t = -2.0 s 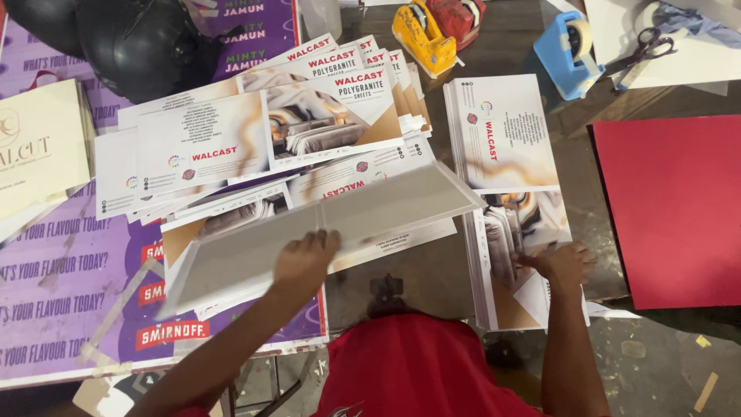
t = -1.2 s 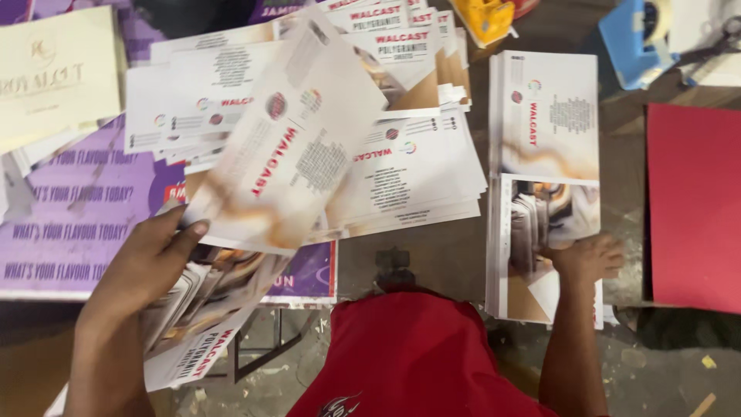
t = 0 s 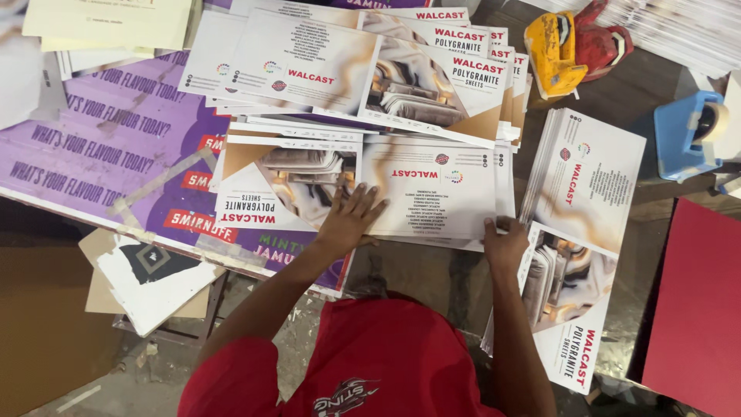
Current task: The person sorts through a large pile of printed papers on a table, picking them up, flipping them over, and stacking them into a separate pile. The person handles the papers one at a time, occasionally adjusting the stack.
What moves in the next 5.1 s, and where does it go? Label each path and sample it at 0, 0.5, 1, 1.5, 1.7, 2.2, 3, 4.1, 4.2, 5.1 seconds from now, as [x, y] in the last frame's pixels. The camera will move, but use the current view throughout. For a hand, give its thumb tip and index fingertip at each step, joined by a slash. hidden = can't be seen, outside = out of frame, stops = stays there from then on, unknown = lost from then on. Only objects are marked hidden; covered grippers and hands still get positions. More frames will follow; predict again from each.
Walcast printed cover sheet: [357, 189] [357, 184] [352, 202] [357, 202] [359, 206] [352, 224] [350, 264] hidden hidden hidden
loose pile of Walcast sheets: [364, 176] [364, 176] [364, 176] [357, 185] [356, 184] [351, 182] [355, 203] [358, 206] [359, 196] [346, 181]
left hand: [378, 246]/[386, 200] [372, 233]/[381, 196] [368, 248]/[379, 222] [360, 206]/[353, 179] [385, 180]/[374, 139] [397, 186]/[379, 144] [387, 220]/[377, 194] [252, 189]/[221, 195] [251, 173]/[225, 183] [238, 124]/[194, 149]
right hand: [489, 219]/[500, 219] [550, 275]/[594, 284] [503, 236]/[540, 221] [450, 234]/[498, 201] [454, 236]/[509, 204] [450, 263]/[512, 238] [455, 283]/[503, 268] [467, 259]/[501, 243] [471, 238]/[505, 223] [474, 191]/[478, 202]

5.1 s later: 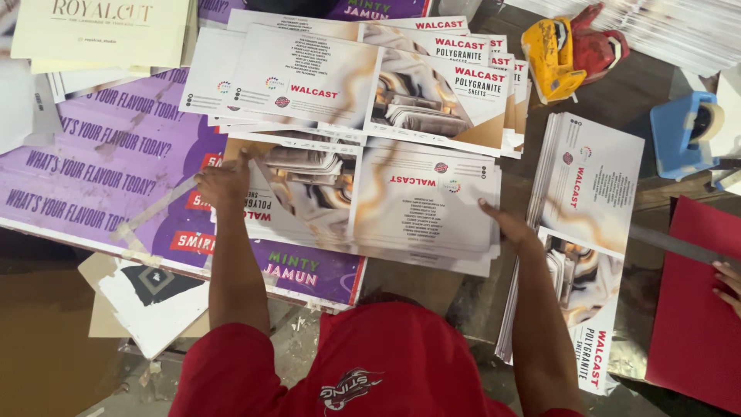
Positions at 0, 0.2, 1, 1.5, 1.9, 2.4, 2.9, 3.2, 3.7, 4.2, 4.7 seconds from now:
loose pile of Walcast sheets: [359, 199] [353, 201] [367, 244] [383, 234] [387, 212] [385, 207] [384, 210] [384, 211] [380, 202] [376, 210] [456, 164]
left hand: [248, 146]/[204, 172] [243, 148]/[210, 175] [242, 214]/[231, 188] [233, 229]/[222, 199] [248, 204]/[236, 183] [252, 205]/[243, 182] [253, 214]/[244, 192] [254, 221]/[235, 188] [253, 214]/[237, 187] [237, 221]/[212, 185] [345, 246]/[317, 98]
right hand: [479, 200]/[481, 209] [463, 215]/[466, 219] [492, 310]/[498, 286] [514, 266]/[521, 253] [518, 235]/[531, 212] [546, 235]/[541, 203] [557, 219]/[545, 199] [556, 242]/[545, 212] [552, 221]/[545, 197] [558, 221]/[544, 196] [453, 239]/[469, 210]

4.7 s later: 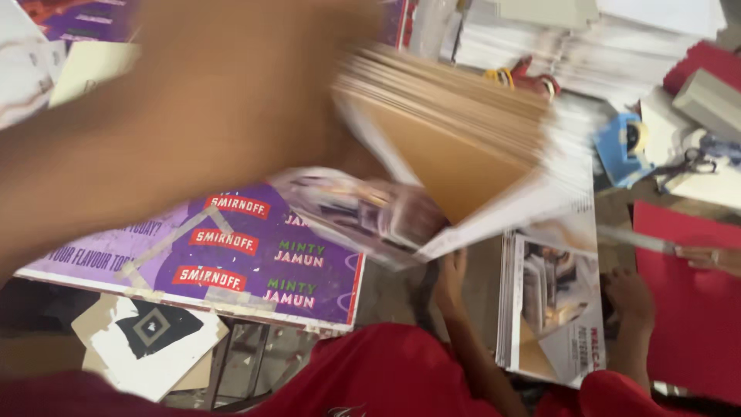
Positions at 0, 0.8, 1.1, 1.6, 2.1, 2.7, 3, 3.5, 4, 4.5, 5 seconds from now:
loose pile of Walcast sheets: [434, 156] [309, 128] [265, 142] [411, 226] [365, 247] [360, 246] [366, 242] [367, 182] [362, 130] stops
left hand: [359, 164]/[340, 58] [229, 216]/[156, 151] [303, 280]/[301, 260] [297, 268]/[298, 233] [296, 263]/[295, 237] [227, 257]/[209, 220] [239, 263]/[229, 235] [253, 170]/[234, 164] [276, 113]/[233, 107] [326, 230]/[315, 211] [468, 288]/[462, 291]
right hand: [444, 242]/[456, 220] [364, 229]/[381, 183] [383, 242]/[393, 194] [484, 237]/[484, 212] [468, 278]/[504, 239] [480, 273]/[487, 252] [480, 262]/[490, 238] [492, 181]/[498, 181] [452, 133]/[471, 128] [544, 280]/[585, 285] [538, 292]/[575, 315]

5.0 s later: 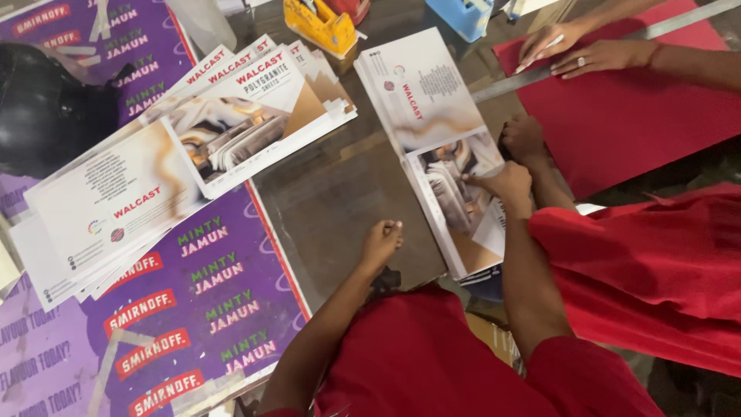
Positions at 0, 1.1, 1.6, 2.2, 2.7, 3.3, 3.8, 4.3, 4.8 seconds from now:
neat stack of Walcast sheets: [442, 148] [442, 148] [432, 163] [431, 170] [354, 228] [257, 306] [266, 302] [222, 351] [222, 351]
Walcast printed cover sheet: hidden hidden hidden hidden hidden hidden [300, 276] [282, 274] [206, 183]
left hand: [402, 219]/[400, 222] [444, 208]/[432, 215] [416, 211]/[404, 221] [411, 235]/[399, 235] [325, 321]/[324, 298] [181, 368]/[167, 363] [189, 350]/[164, 375] [201, 341]/[138, 350] [116, 186]/[127, 182]
right hand: [460, 181]/[502, 177] [471, 153]/[507, 171] [463, 169]/[487, 193] [475, 229]/[473, 246] [374, 281]/[359, 296] [368, 234]/[392, 195] [382, 211]/[412, 197] [392, 183]/[403, 181] [386, 63]/[417, 23]

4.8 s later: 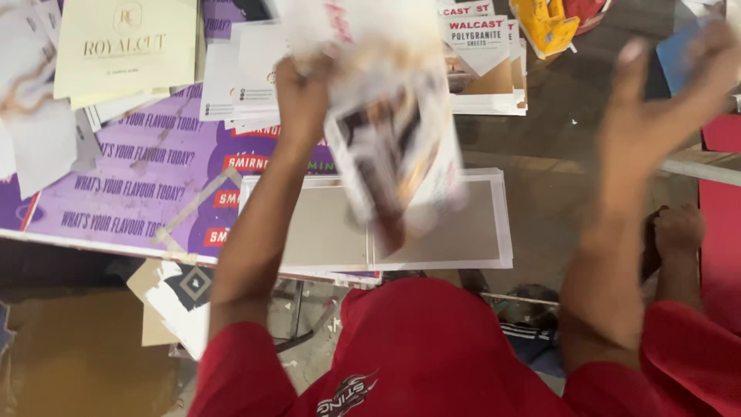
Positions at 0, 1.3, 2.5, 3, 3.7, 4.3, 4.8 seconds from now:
Walcast printed cover sheet: [376, 98] [349, 76] [349, 76] hidden hidden hidden hidden
Walcast printed cover sheet: [373, 225] [368, 227] [374, 249] [367, 83] [365, 75] [365, 75] hidden
Walcast printed cover sheet: hidden hidden [372, 192] [372, 192] [376, 227] [442, 168] [354, 66]
left hand: [328, 58]/[334, 59] [254, 204]/[234, 217] [235, 265]/[236, 241] [242, 96]/[212, 79] [254, 197]/[223, 213] [376, 183]/[385, 172] [342, 82]/[348, 101]
right hand: [618, 79]/[683, 56] [463, 229]/[499, 220] [524, 226]/[526, 210] [517, 82]/[530, 63] [496, 210]/[510, 213] [642, 111]/[651, 102] [473, 226]/[510, 207]

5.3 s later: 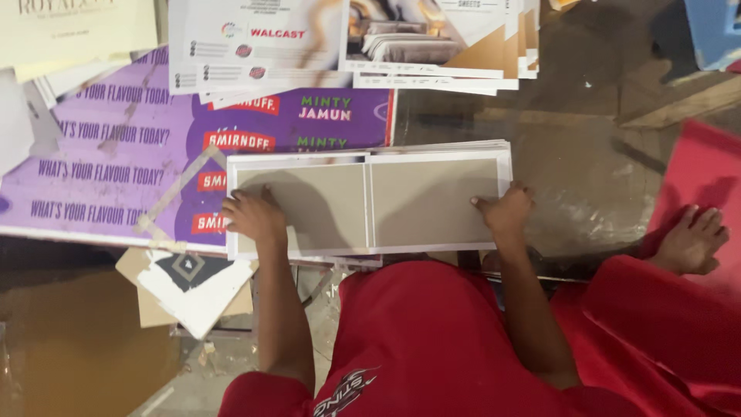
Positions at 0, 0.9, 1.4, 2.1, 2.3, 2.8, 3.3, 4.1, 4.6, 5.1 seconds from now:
Walcast printed cover sheet: [368, 206] [363, 244] [378, 215] [350, 39] [350, 39] [350, 39] [350, 39] hidden hidden hidden
Walcast printed cover sheet: hidden [357, 163] [357, 163] [357, 163] [364, 197] [373, 194] [422, 117] [329, 14] stops
left hand: [264, 184]/[230, 194] [175, 223]/[183, 219] [233, 249]/[229, 223] [250, 136]/[218, 133] [255, 174]/[226, 180] [264, 171]/[230, 165] [353, 132]/[354, 126] [297, 108]/[269, 110] [257, 178]/[228, 193] [251, 175]/[233, 193]
right hand: [473, 200]/[511, 188] [570, 200]/[548, 193] [558, 196]/[567, 177] [500, 153]/[519, 140] [491, 185]/[509, 181] [512, 166]/[531, 176] [641, 169]/[679, 161] [471, 209]/[508, 189] [514, 179]/[521, 193] [505, 179]/[517, 196]

